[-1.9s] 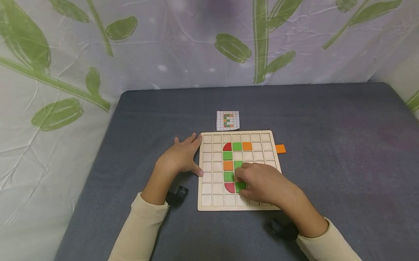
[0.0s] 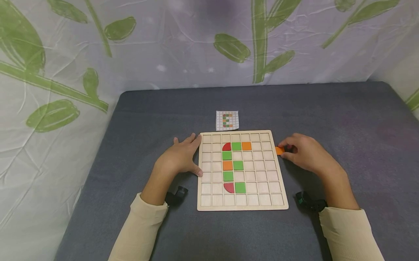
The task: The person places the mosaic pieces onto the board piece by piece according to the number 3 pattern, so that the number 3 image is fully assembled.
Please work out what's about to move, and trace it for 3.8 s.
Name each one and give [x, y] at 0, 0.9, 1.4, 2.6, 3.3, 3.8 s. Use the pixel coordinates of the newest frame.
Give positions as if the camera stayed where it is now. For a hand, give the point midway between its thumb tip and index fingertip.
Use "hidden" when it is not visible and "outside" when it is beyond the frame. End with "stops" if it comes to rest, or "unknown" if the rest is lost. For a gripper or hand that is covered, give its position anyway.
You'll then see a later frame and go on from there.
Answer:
orange square mosaic tile: [280, 150] [284, 152] [280, 158] [256, 184] [252, 186] [252, 186]
right hand: [276, 152] [281, 155] [278, 160] [256, 185] [253, 187] [252, 187]

